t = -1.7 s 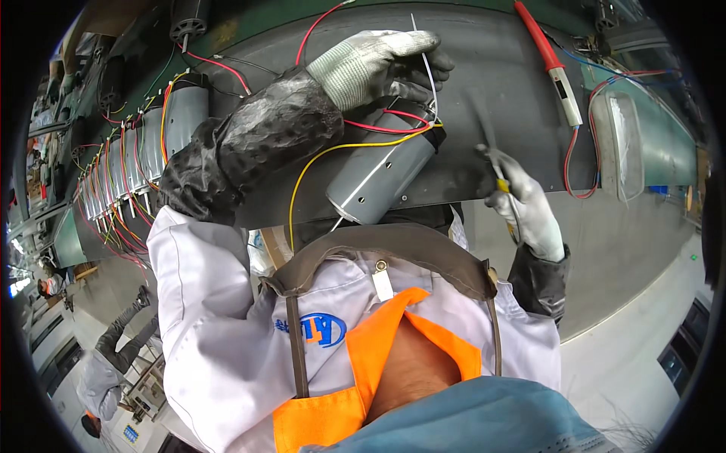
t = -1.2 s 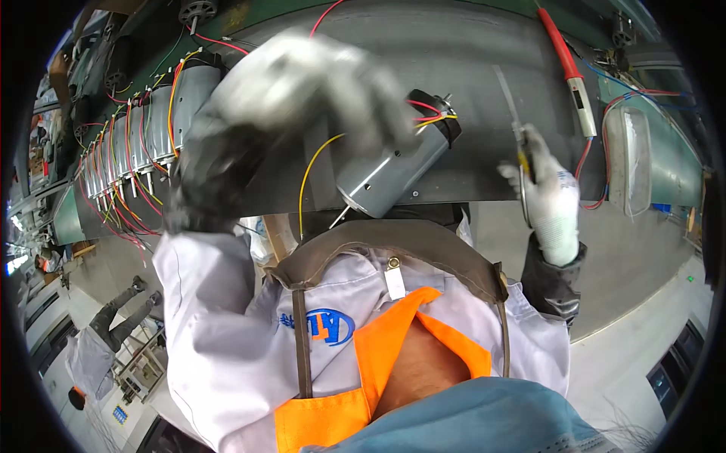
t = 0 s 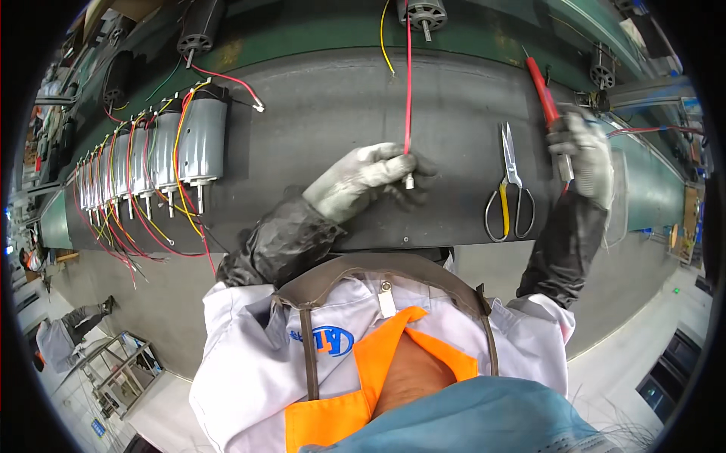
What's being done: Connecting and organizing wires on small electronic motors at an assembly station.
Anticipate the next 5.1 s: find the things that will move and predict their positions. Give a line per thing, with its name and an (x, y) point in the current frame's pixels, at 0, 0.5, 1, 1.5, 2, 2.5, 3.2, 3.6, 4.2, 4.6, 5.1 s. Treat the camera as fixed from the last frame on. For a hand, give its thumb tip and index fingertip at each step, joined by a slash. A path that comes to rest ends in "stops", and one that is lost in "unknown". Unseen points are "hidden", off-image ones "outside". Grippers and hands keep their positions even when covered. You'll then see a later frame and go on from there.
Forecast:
grey cylindrical motor with wires: (422, 11) (422, 11) (422, 11) (422, 11) (422, 11) (422, 11) (422, 11) outside outside (325, 5) (325, 5)
grey cylindrical motor with wires: (602, 65) (602, 65) (602, 65) (602, 65) (602, 65) (602, 65) (602, 65) (602, 65) (522, 25) (373, 151) (360, 168)
red and white test probe: (547, 104) (547, 104) (547, 104) (547, 104) (505, 84) (451, 74) (556, 120) stops
blue test lead with clip: hidden (561, 216) (566, 199) (559, 185) (553, 135) (564, 138) (605, 169) (592, 100) stops
left hand: (405, 152)/(417, 159) (412, 109)/(430, 115) (419, 116)/(440, 114) (407, 124)/(435, 128) (380, 111)/(399, 108) (379, 117)/(403, 111) (319, 102)/(301, 108) (366, 16)/outside (365, 3)/outside (371, 102)/(360, 74) (334, 187)/(332, 157)
right hand: (568, 117)/(558, 114) (466, 175)/(458, 123) (464, 162)/(458, 114) (442, 155)/(453, 105) (531, 120)/(535, 98) (486, 102)/(482, 83) (534, 161)/(515, 138) (532, 37)/(545, 28) (538, 52)/(531, 48) (411, 211)/(408, 156) (430, 141)/(418, 109)

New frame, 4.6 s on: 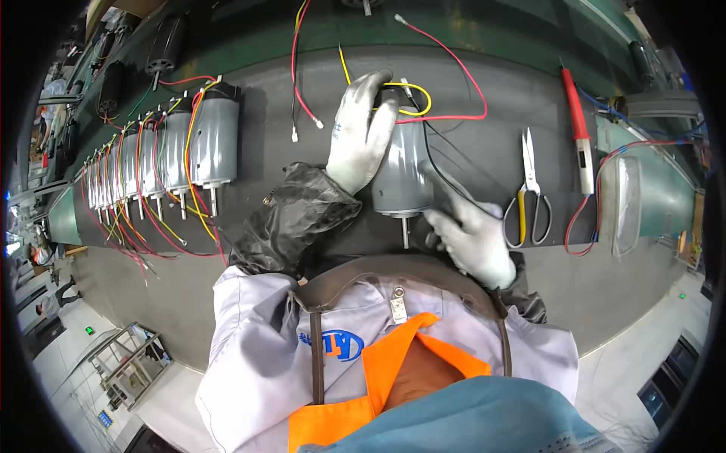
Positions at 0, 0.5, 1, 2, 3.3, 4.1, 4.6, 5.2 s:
grey cylindrical motor with wires: (403, 164) (397, 169) (404, 172) (419, 166) (399, 193) (406, 199) (391, 207) (404, 210)
white zip tie: hidden hidden hidden hidden hidden (506, 196) (391, 167) (444, 135)
left hand: (396, 106)/(386, 76) (356, 192)/(355, 161) (378, 208)/(381, 182) (414, 105)/(382, 145) (393, 144)/(375, 149) (402, 143)/(377, 165) (397, 137)/(375, 170) (420, 148)/(417, 145)
right hand: (432, 220)/(432, 164) (455, 150)/(444, 116) (548, 227)/(547, 184) (303, 244)/(312, 239) (633, 171)/(631, 166) (543, 165)/(523, 146) (410, 203)/(400, 187) (469, 146)/(463, 117)

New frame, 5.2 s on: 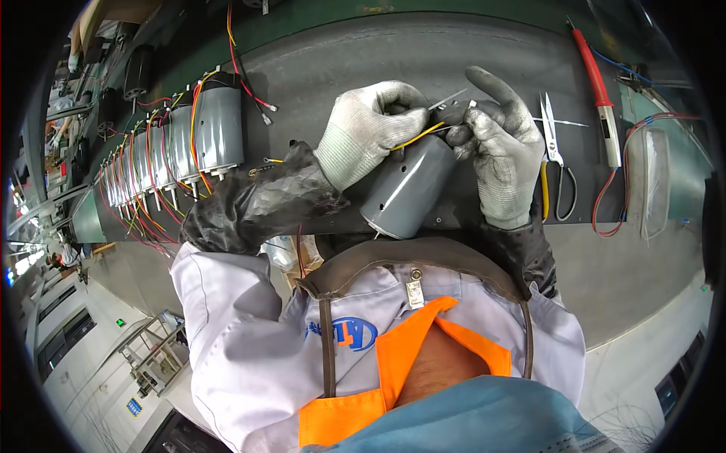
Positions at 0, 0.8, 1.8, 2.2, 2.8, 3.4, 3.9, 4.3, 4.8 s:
grey cylindrical motor with wires: (411, 181) (414, 182) (429, 192) (433, 190) (409, 197) (413, 190) (419, 188) (419, 188) (427, 185)
yellow-handled scissors: (552, 159) (552, 159) (552, 159) (552, 159) (552, 159) (550, 162) (590, 212) (503, 181) (518, 171)
white zip tie: (449, 99) (456, 105) (465, 117) (478, 108) (471, 150) (489, 95) (457, 89) (458, 84) (439, 125)
left hand: (425, 114)/(424, 111) (432, 113)/(430, 105) (449, 129)/(452, 108) (442, 136)/(442, 120) (419, 157)/(427, 136) (467, 131)/(465, 107) (450, 58)/(470, 76) (448, 50)/(468, 77) (416, 211)/(416, 150)
right hand: (477, 110)/(470, 79) (483, 116)/(478, 79) (485, 118)/(476, 100) (499, 95)/(490, 92) (490, 116)/(471, 125) (543, 214)/(560, 180) (566, 219)/(566, 177) (498, 208)/(516, 153) (462, 202)/(465, 185)

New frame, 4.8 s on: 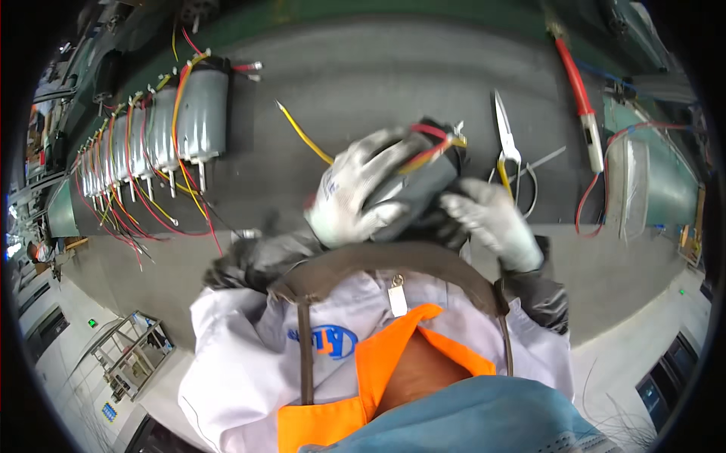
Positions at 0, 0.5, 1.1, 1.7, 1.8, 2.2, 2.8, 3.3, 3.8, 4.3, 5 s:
grey cylindrical motor with wires: (417, 181) outside stops
grey cylindrical motor with wires: (615, 20) (615, 20) (615, 20) (615, 20) (615, 20) (615, 20) (615, 20) (615, 20) (615, 20) (615, 20) outside
red and white test probe: (583, 105) (583, 105) (583, 105) (583, 105) (583, 105) (583, 105) (543, 67) (468, 37) (574, 97) stops
blue test lead with clip: (618, 82) (618, 82) (580, 178) (595, 195) (594, 193) (592, 187) (586, 106) (620, 108) (633, 148) (602, 119) (665, 95)
white zip tie: (432, 123) (412, 159) stops
left hand: (405, 207)/(409, 144) (359, 24)/(367, 23) (408, 62)/(428, 71) (431, 67)/(455, 79) (430, 67)/(454, 79) (440, 76)/(466, 85) (390, 58)/(419, 61) (394, 63)/(417, 64) (402, 58)/(414, 77) (364, 125)/(374, 88) (445, 16)/outside
right hand: (448, 202)/(450, 186) (562, 93)/(557, 76) (462, 143)/(443, 121) (465, 127)/(468, 71) (466, 128)/(468, 71) (463, 114)/(475, 64) (564, 105)/(568, 85) (504, 63)/(500, 48) (502, 132)/(482, 90) (528, 117)/(534, 105) outside

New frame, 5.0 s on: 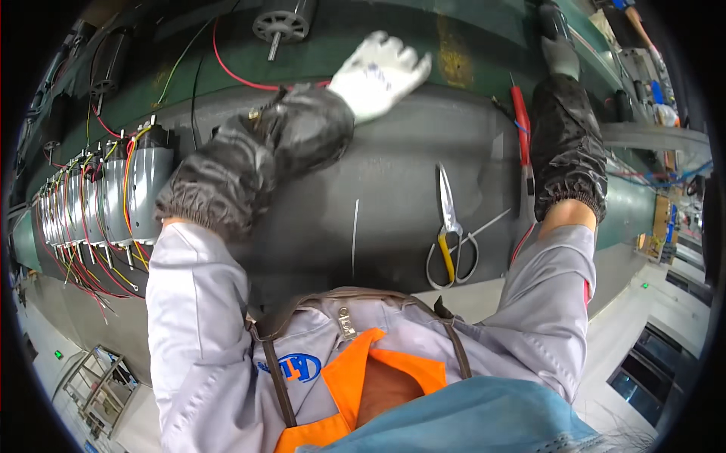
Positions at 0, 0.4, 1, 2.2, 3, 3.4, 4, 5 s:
grey cylindrical motor with wires: (554, 23) (568, 38) (438, 61) (298, 211) (319, 249) (325, 272) (307, 294) (346, 301)
white zip tie: (483, 228) (483, 228) (483, 228) (483, 228) (499, 214) (383, 266) (307, 183) (388, 215)
left hand: (401, 77)/(426, 56) (417, 122)/(408, 92) (404, 54)/(396, 26) (283, 153)/(265, 165) (319, 180)/(293, 172) (321, 185)/(287, 208) (304, 178)/(307, 192) (372, 220)/(376, 201)
right hand: (542, 34)/(551, 35) (561, 54)/(574, 52) (418, 109)/(423, 65) (301, 315)/(278, 296) (460, 243)/(454, 230) (445, 263)/(423, 240) (346, 247)/(337, 215) (391, 218)/(378, 185)

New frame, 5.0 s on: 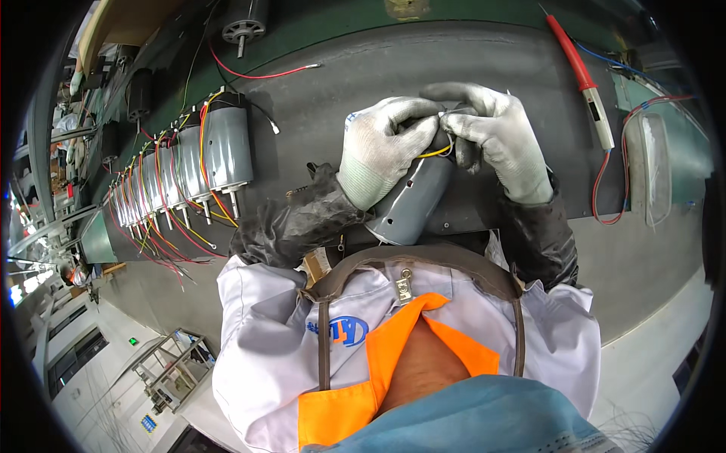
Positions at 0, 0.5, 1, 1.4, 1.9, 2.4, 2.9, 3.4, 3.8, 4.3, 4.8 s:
grey cylindrical motor with wires: (413, 195) (429, 188) (421, 195) (416, 210) (409, 196) (409, 196) (409, 196) (409, 196) (409, 196) hidden hidden
yellow-handled scissors: hidden hidden hidden hidden (525, 190) (491, 192) (512, 149) (512, 157) (512, 157) (512, 157) hidden
blue test lead with clip: (613, 61) (613, 61) (613, 61) (613, 61) (613, 61) (613, 61) (613, 61) (613, 61) (641, 75) (598, 202) (589, 178)
white zip tie: (447, 122) (463, 109) (454, 117) (450, 135) (478, 98) (434, 94) (416, 82) (387, 66) stops
left hand: (432, 126)/(434, 112) (425, 136)/(425, 115) (430, 142)/(429, 131) (422, 176)/(435, 155) (466, 129)/(467, 128) (424, 62)/(446, 80) (353, 212)/(365, 157) outside (388, 86)/(406, 92) (409, 72)/(436, 77) (418, 71)/(444, 74)
right hand: (448, 121)/(432, 96) (485, 89)/(477, 91) (480, 88)/(459, 95) (453, 82)/(432, 84) (526, 220)/(541, 182) (492, 204)/(495, 150) (509, 184)/(513, 158) (437, 40)/(431, 29) (636, 84)/(631, 72) (467, 156)/(448, 116) (457, 113)/(458, 61)

